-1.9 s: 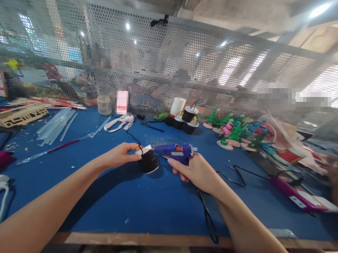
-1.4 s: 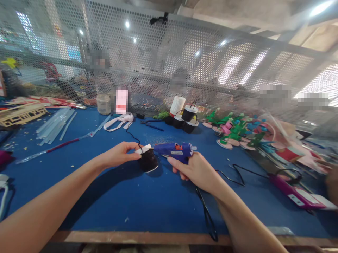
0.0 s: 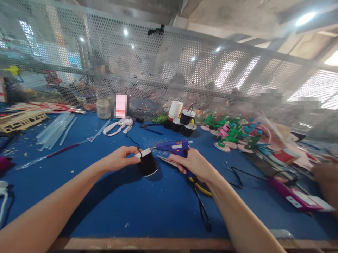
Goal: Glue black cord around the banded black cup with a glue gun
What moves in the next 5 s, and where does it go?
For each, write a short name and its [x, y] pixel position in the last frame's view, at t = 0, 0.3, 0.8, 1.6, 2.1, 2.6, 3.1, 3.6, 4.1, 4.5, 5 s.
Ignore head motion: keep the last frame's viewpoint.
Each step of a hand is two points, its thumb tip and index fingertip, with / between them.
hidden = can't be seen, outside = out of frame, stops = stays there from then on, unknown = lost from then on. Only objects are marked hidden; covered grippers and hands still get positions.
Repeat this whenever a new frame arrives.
blue glue gun: [176, 147] [174, 138] [166, 138] [163, 142] stops
black cup with white band: [147, 163] [146, 162] [145, 163] [147, 164] [149, 167] [149, 170] [146, 168] [144, 171] [147, 169] [147, 169] [149, 171]
black cord: [134, 141] [131, 140] [130, 140] [131, 143] [137, 142] [137, 142] [137, 142] [137, 143] [140, 142] [140, 140] [146, 140]
left hand: [141, 160]/[139, 162] [140, 160]/[138, 162] [141, 163]/[139, 165] [143, 161]/[141, 163] [145, 164]/[140, 167] [142, 166]/[141, 168] [141, 167]/[145, 162] [150, 167]/[148, 168] [150, 165]/[147, 167] [148, 166]/[146, 167] [149, 168]/[146, 170]
right hand: [169, 155]/[173, 162] [170, 140]/[173, 146] [162, 138]/[162, 144] [152, 145]/[153, 149] [156, 151]/[156, 152] [155, 155]/[161, 157] [153, 156]/[159, 158] [151, 160]/[155, 164] [151, 160]/[154, 165] [154, 152]/[158, 155] [137, 121]/[142, 123]

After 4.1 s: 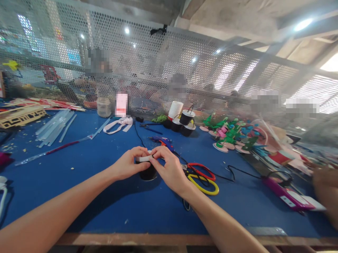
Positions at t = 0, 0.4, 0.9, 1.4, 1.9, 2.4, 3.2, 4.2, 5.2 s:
blue glue gun: [164, 141] [164, 141] [164, 141] [164, 141] [165, 139] [181, 143] [175, 155] [177, 153] [172, 158]
black cup with white band: [148, 167] [148, 166] [150, 169] [149, 169] [150, 163] [147, 161] stops
left hand: [150, 163]/[147, 165] [148, 164]/[146, 164] [150, 166]/[147, 168] [148, 165]/[145, 166] [146, 162]/[145, 164] [143, 159]/[138, 160] [143, 157]/[140, 159] [142, 158]/[137, 158] [140, 159]/[135, 158]
right hand: [151, 158]/[155, 163] [155, 150]/[158, 153] [138, 120]/[143, 121] [168, 137]/[170, 142] [165, 142]/[166, 140] [169, 152]/[169, 155] [168, 165]/[174, 173] [169, 164]/[176, 173] [166, 168]/[173, 175]

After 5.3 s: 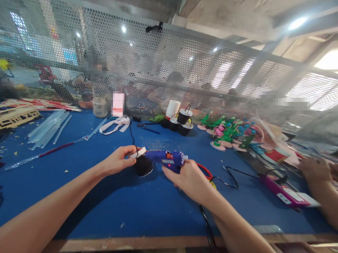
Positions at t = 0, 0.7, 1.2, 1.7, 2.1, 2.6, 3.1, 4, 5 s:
blue glue gun: [169, 158] [166, 162] [172, 152] [172, 153] [170, 156] [172, 154] [171, 151] [171, 156] [173, 146]
right hand: [164, 167]/[172, 176] [164, 168]/[169, 177] [166, 163]/[170, 171] [166, 163]/[170, 171] [165, 167]/[171, 174] [166, 165]/[171, 173] [166, 161]/[172, 171] [166, 166]/[171, 173] [167, 157]/[172, 162]

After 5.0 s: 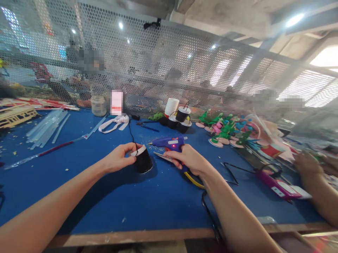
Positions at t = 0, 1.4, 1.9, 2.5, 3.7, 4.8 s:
blue glue gun: [172, 143] [166, 141] stops
black cord: [133, 138] [139, 136] [142, 139] [142, 138] [138, 139] [139, 138]
left hand: [137, 159]/[132, 157] [138, 159]/[138, 159] [139, 160]/[139, 160] [138, 163]/[135, 162] [142, 161]/[138, 163] [144, 159]/[143, 162]
right hand: [166, 153]/[171, 158] [152, 145]/[155, 149] [154, 147]/[156, 149] [149, 147]/[151, 149] [144, 153]/[146, 155] [165, 140]/[167, 140]

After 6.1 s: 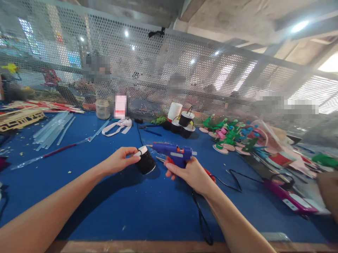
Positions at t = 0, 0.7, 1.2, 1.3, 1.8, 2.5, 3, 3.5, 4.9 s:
blue glue gun: [176, 153] [172, 160] [169, 162] [170, 163] [173, 159] [173, 159] [173, 160] [170, 162] [174, 157]
right hand: [166, 162]/[166, 163] [162, 168]/[167, 175] [161, 170]/[166, 176] [162, 170]/[167, 176] [163, 169]/[170, 177] [164, 169]/[171, 179] [165, 168]/[170, 176] [163, 170]/[169, 178] [166, 167]/[173, 178]

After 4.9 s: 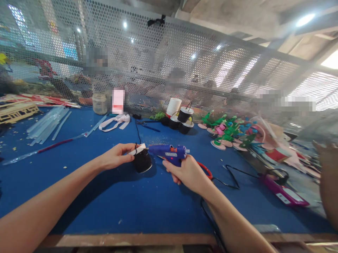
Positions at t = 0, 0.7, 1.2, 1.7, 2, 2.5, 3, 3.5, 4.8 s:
blue glue gun: [172, 153] [167, 158] [172, 151] [171, 152] [169, 155] [172, 149] [173, 149] [172, 150] [167, 137]
right hand: [163, 162]/[170, 174] [159, 168]/[165, 176] [163, 161]/[171, 172] [163, 161]/[170, 172] [161, 165]/[169, 174] [164, 158]/[171, 168] [165, 159]/[172, 170] [165, 160]/[172, 170] [163, 138]/[163, 142]

